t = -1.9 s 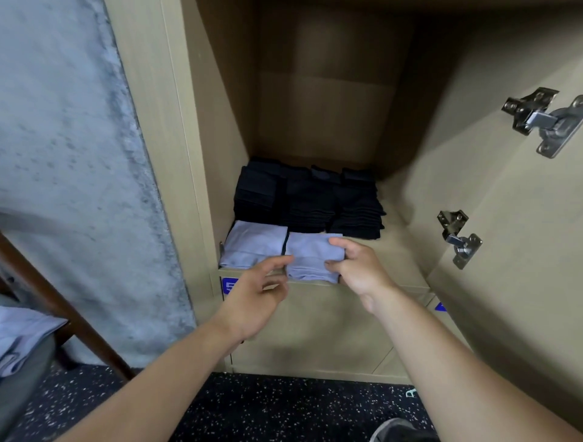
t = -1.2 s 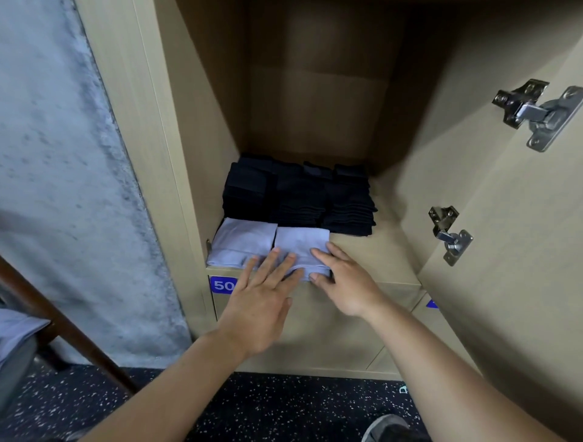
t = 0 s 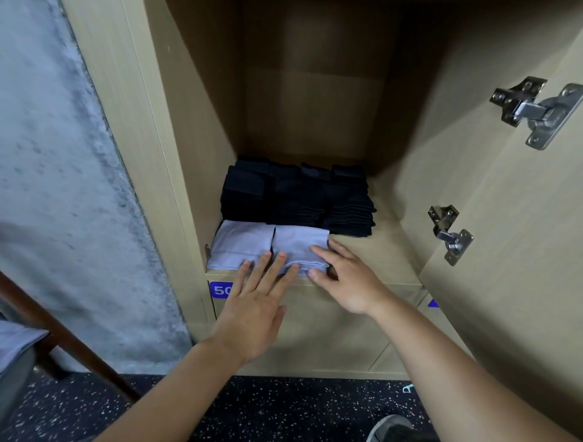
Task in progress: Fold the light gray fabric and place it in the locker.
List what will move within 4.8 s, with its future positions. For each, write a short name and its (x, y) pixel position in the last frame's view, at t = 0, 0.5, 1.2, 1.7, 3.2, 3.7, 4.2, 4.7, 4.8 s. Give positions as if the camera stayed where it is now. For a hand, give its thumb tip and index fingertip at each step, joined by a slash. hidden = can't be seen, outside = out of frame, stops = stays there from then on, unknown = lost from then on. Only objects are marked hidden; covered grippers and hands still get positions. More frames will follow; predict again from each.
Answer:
light gray fabric sleeve: hidden hidden hidden hidden outside (219, 323) (256, 332) (269, 321) (261, 312)
left hand: (280, 303)/(291, 262) (279, 296)/(281, 254) (212, 305)/(203, 250) (28, 379)/(19, 321) outside (162, 275)/(195, 256) (214, 307)/(230, 293) (238, 334)/(261, 318) (228, 326)/(253, 311)
right hand: (309, 270)/(313, 244) (323, 255)/(327, 235) (251, 283)/(249, 245) (102, 370)/(91, 314) (135, 338)/(122, 294) (276, 289)/(260, 259) (297, 301)/(281, 278) (316, 281)/(304, 252) (307, 286)/(296, 257)

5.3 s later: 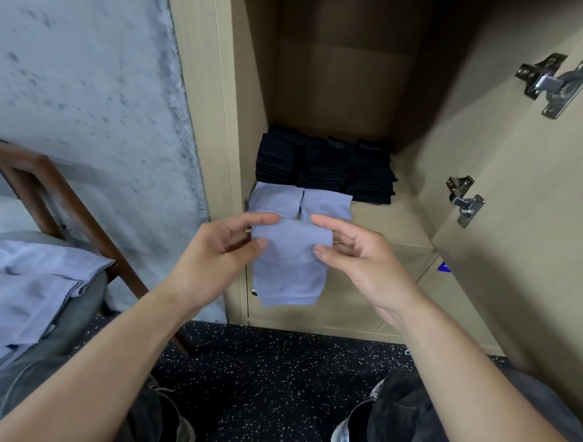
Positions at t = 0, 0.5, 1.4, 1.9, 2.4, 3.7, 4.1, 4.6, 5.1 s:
light gray fabric sleeve: (291, 262) (288, 265) (299, 262) (300, 241) (319, 221) (386, 219) stops
left hand: (265, 245)/(277, 221) (265, 250)/(276, 229) (268, 234)/(277, 205) (274, 258)/(283, 216) (299, 241)/(298, 199) (357, 226)/(370, 213) (358, 225)/(370, 215) (305, 211)/(313, 192) (140, 253)/(146, 227)
right hand: (313, 253)/(311, 218) (314, 252)/(311, 225) (331, 226)/(322, 220) (330, 227)/(339, 197) (335, 239)/(332, 204) (406, 231)/(398, 209) (409, 230)/(400, 208) (344, 205)/(347, 183) (218, 234)/(216, 208)

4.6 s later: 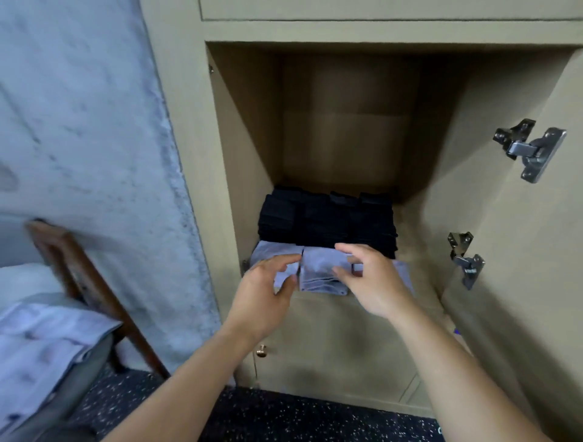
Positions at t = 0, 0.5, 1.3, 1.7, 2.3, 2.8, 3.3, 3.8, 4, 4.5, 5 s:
light gray fabric sleeve: hidden outside outside outside (88, 300) (223, 315) (282, 305) (300, 322) (301, 323) (261, 302) (277, 328)
left hand: (293, 276)/(301, 256) (126, 327)/(134, 301) outside/(8, 428) (0, 430)/(23, 400) (20, 335)/(55, 300) (196, 282)/(219, 258) (253, 293)/(275, 273) (260, 331)/(278, 313) (261, 332)/(279, 316) (228, 296)/(244, 277) (251, 324)/(255, 292)
right hand: (334, 267)/(337, 244) (204, 304)/(204, 277) (64, 385)/(58, 354) (72, 377)/(64, 349) (119, 325)/(111, 297) (254, 280)/(244, 258) (316, 304)/(300, 286) (325, 298)/(316, 277) (324, 297)/(317, 272) (293, 325)/(280, 299) (303, 318)/(297, 281)

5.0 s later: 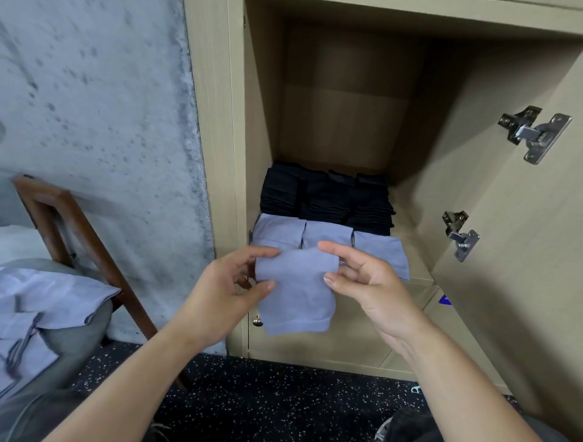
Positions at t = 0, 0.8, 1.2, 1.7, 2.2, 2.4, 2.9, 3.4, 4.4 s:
light gray fabric sleeve: (295, 290) (292, 287) (296, 296) (304, 287) (289, 250) (289, 242) (280, 227) (278, 230) (279, 231)
left hand: (273, 285)/(279, 254) (263, 265)/(269, 261) (266, 251)/(274, 241) (283, 300)/(290, 253) (274, 258)/(275, 217) (274, 249)/(273, 212) (265, 243)/(260, 211) (262, 251)/(262, 228) (263, 261)/(263, 229)
right hand: (324, 279)/(320, 246) (324, 268)/(320, 257) (328, 259)/(320, 256) (333, 252)/(326, 251) (309, 259)/(311, 223) (305, 250)/(310, 217) (294, 234)/(300, 209) (290, 237)/(298, 213) (277, 241)/(275, 221)

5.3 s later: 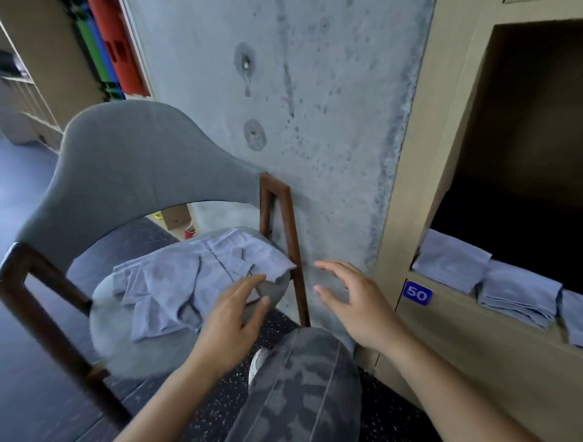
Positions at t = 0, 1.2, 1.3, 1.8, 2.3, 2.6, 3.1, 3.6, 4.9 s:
light gray fabric sleeve: (172, 278) (174, 274) (174, 270) (206, 259) (283, 259) (343, 276) (483, 261) (524, 271) (471, 305)
left hand: (268, 298)/(267, 275) (214, 300)/(220, 293) (210, 287)/(217, 281) (197, 261)/(220, 247) (247, 237)/(278, 238) (307, 224)/(340, 230) (420, 255)/(442, 247) (470, 251)/(491, 238) (436, 277)/(457, 270)
right hand: (316, 285)/(313, 262) (300, 287)/(294, 266) (303, 285)/(298, 263) (306, 280)/(300, 257) (317, 260)/(304, 237) (365, 248)/(349, 234) (506, 244)/(486, 218) (561, 296)/(543, 265) (497, 311)/(502, 285)

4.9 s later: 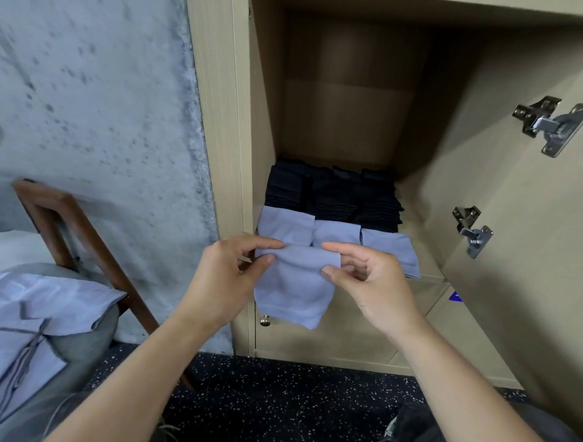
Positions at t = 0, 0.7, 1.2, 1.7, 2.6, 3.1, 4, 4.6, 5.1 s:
light gray fabric sleeve: (295, 283) (308, 282) (310, 266) (337, 251) (382, 248) (386, 251) (380, 247) (393, 245) (393, 245)
left hand: (271, 257)/(285, 246) (282, 252)/(292, 224) (292, 266)/(299, 231) (317, 251)/(318, 218) (350, 247)/(359, 230) (363, 244)/(368, 232) (378, 242)/(371, 224) (347, 237)/(334, 209) (226, 260)/(215, 223)
right hand: (323, 271)/(322, 246) (342, 247)/(333, 246) (339, 254)/(346, 217) (363, 265)/(361, 228) (406, 257)/(401, 234) (415, 261)/(407, 237) (391, 245)/(396, 232) (356, 237)/(360, 210) (246, 256)/(245, 223)

